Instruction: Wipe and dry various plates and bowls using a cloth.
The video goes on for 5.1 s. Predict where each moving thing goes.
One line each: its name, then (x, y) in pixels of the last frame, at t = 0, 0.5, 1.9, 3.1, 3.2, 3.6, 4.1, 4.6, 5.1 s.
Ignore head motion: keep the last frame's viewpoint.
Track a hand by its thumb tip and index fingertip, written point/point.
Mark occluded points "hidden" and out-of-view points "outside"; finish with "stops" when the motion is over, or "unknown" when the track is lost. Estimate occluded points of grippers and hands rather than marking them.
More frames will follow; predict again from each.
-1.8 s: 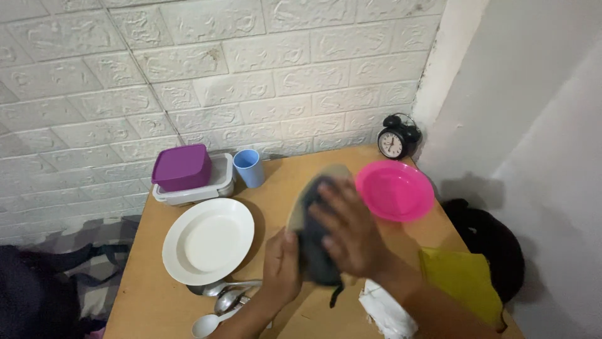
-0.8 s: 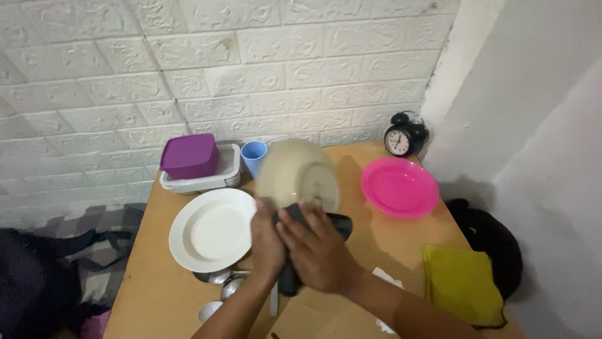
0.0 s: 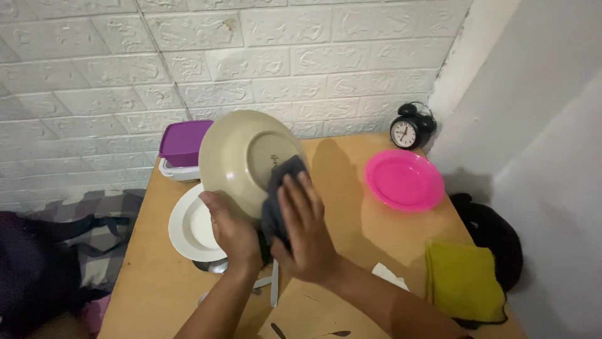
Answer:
beige ceramic bowl with brown rim: (252, 168) (300, 192) (302, 173) (258, 169) (268, 170) (308, 196) (290, 187) (293, 194) (248, 165)
dark gray and yellow cloth: (280, 202) (321, 178) (300, 191) (288, 197) (286, 205) (334, 188) (325, 186) (306, 206) (271, 227)
left hand: (207, 193)/(242, 183) (267, 198)/(289, 216) (266, 187)/(290, 193) (218, 192)/(243, 191) (233, 189)/(264, 203) (286, 206)/(296, 225) (242, 195)/(268, 214) (273, 187)/(298, 194) (217, 184)/(239, 183)
right hand: (274, 232)/(280, 186) (330, 188)/(322, 147) (299, 212)/(280, 181) (294, 206)/(300, 166) (282, 224)/(278, 184) (351, 170)/(336, 142) (332, 181)/(329, 144) (309, 195)/(295, 172) (267, 245)/(279, 193)

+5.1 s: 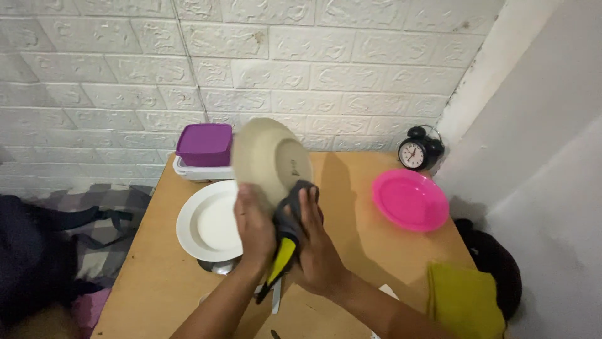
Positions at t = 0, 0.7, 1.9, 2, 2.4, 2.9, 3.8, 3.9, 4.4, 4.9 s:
beige ceramic bowl with brown rim: (272, 169) (315, 212) (275, 180) (276, 179) (340, 205) (320, 186) (324, 209) (320, 201) (310, 181) (304, 187)
dark gray and yellow cloth: (289, 231) (323, 219) (310, 230) (286, 242) (381, 212) (319, 232) (349, 216) (364, 206) (307, 244) (364, 210)
left hand: (243, 184)/(260, 186) (308, 205)/(301, 229) (237, 190)/(250, 183) (244, 192)/(257, 180) (307, 217)/(305, 239) (293, 203)/(311, 206) (308, 208)/(306, 228) (282, 202)/(292, 223) (266, 198)/(289, 205) (259, 188)/(278, 195)
right hand: (283, 248)/(300, 199) (325, 224)/(326, 186) (300, 233)/(320, 185) (291, 246)/(300, 203) (372, 197)/(370, 165) (315, 233)/(309, 204) (338, 205)/(335, 173) (337, 201)/(336, 167) (296, 249)/(290, 218) (348, 191)/(363, 165)

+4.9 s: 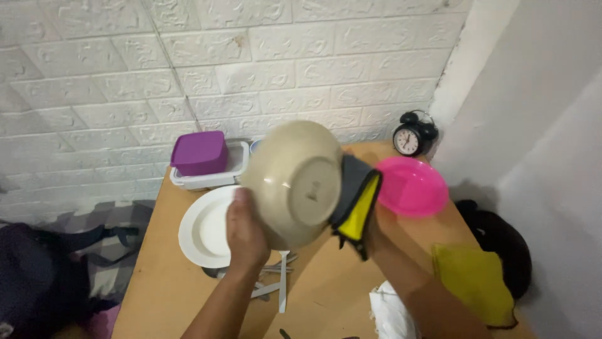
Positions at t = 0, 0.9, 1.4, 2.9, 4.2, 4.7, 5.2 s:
beige ceramic bowl with brown rim: (293, 185) (303, 192) (327, 191) (276, 172) (291, 191) (311, 207) (288, 195)
dark gray and yellow cloth: (356, 202) (360, 199) (324, 243) (301, 234) (306, 244) (310, 276) (307, 241)
left hand: (247, 191)/(269, 195) (258, 196)/(274, 213) (298, 205)/(306, 223) (237, 200)/(249, 193) (284, 184)/(280, 177) (268, 207)/(297, 204) (248, 213)/(277, 186)
right hand: (337, 184)/(352, 157) (344, 187)/(349, 154) (319, 221)/(309, 190) (291, 239)/(292, 212) (316, 222)/(314, 212) (298, 237)/(296, 225) (302, 217)/(305, 210)

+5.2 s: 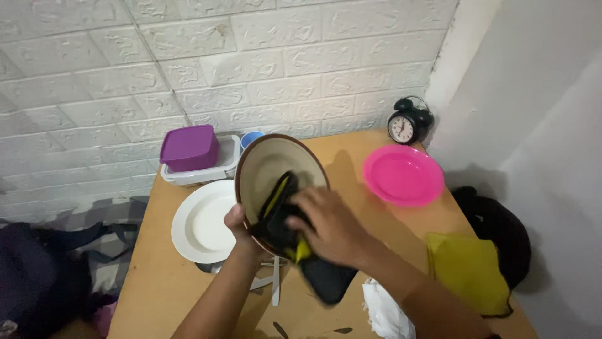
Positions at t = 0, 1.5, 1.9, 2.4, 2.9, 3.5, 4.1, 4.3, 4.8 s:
beige ceramic bowl with brown rim: (280, 191) (276, 184) (288, 197) (284, 205) (291, 201) (299, 202) (296, 200) (301, 199) (293, 201)
dark gray and yellow cloth: (299, 237) (279, 221) (316, 184) (307, 181) (306, 184) (318, 198) (317, 200) (321, 242) (308, 185)
left hand: (240, 211)/(269, 181) (268, 225)/(294, 203) (273, 231)/(289, 196) (288, 258)/(276, 165) (303, 254)/(277, 168) (318, 250)/(288, 161) (321, 255)/(276, 165) (323, 261)/(284, 167) (311, 257)/(281, 164)
right hand: (293, 213)/(297, 206) (279, 283)/(271, 222) (289, 232)/(295, 188) (295, 239)/(282, 203) (310, 233)/(280, 206) (330, 205)/(285, 183) (351, 202)/(286, 180) (320, 227)/(284, 210) (318, 219)/(284, 181)

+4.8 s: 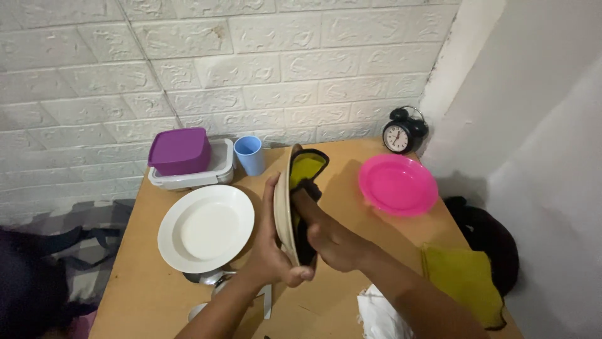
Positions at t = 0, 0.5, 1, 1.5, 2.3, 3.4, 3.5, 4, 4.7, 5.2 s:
beige ceramic bowl with brown rim: (290, 209) (287, 208) (274, 191) (272, 196) (296, 214) (278, 199) (295, 204) (262, 196) (318, 237) (305, 247)
dark gray and yellow cloth: (306, 193) (305, 206) (285, 229) (287, 231) (299, 201) (290, 237) (287, 238) (310, 203) (333, 170) (308, 210)
left hand: (308, 270)/(276, 169) (308, 253)/(274, 172) (272, 232)/(256, 176) (256, 224)/(278, 197) (285, 240)/(281, 224) (253, 227)/(270, 196) (255, 225)/(280, 196) (229, 226)/(251, 201) (293, 245)/(306, 220) (282, 259)/(294, 219)
right hand: (316, 230)/(279, 188) (339, 229)/(279, 188) (320, 272)/(283, 227) (297, 290)/(275, 243) (291, 258)/(276, 211) (291, 302)/(270, 241) (303, 304)/(270, 234) (297, 222)/(301, 183) (331, 181)/(342, 158) (318, 197)/(314, 170)

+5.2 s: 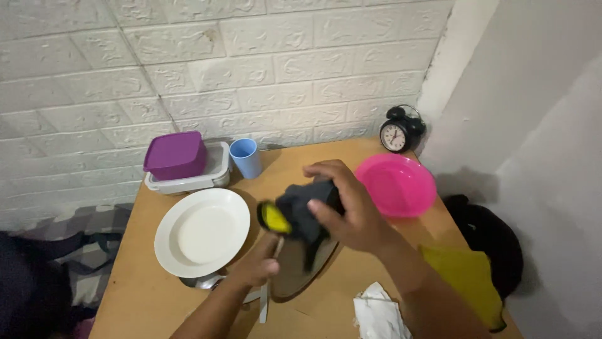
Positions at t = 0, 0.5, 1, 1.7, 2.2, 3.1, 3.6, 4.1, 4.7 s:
beige ceramic bowl with brown rim: (303, 250) (259, 205) (296, 220) (268, 182) (259, 173) (288, 198) (261, 168) (285, 181) (299, 224)
dark gray and yellow cloth: (301, 215) (314, 170) (330, 155) (288, 210) (288, 226) (324, 201) (287, 209) (323, 189) (299, 208)
left hand: (280, 262)/(293, 222) (251, 230)/(265, 202) (268, 204)/(265, 203) (218, 192)/(237, 177) (194, 194)/(234, 182) (220, 196)/(263, 192) (202, 191)/(206, 168) (267, 211)/(281, 210) (283, 222)/(279, 235)
right hand: (311, 201)/(307, 174) (310, 191)/(303, 174) (326, 175)/(332, 183) (295, 223)/(289, 199) (287, 236)/(290, 224) (336, 177)/(349, 142) (311, 189)/(310, 172) (342, 165)/(336, 156) (325, 232)/(316, 213)

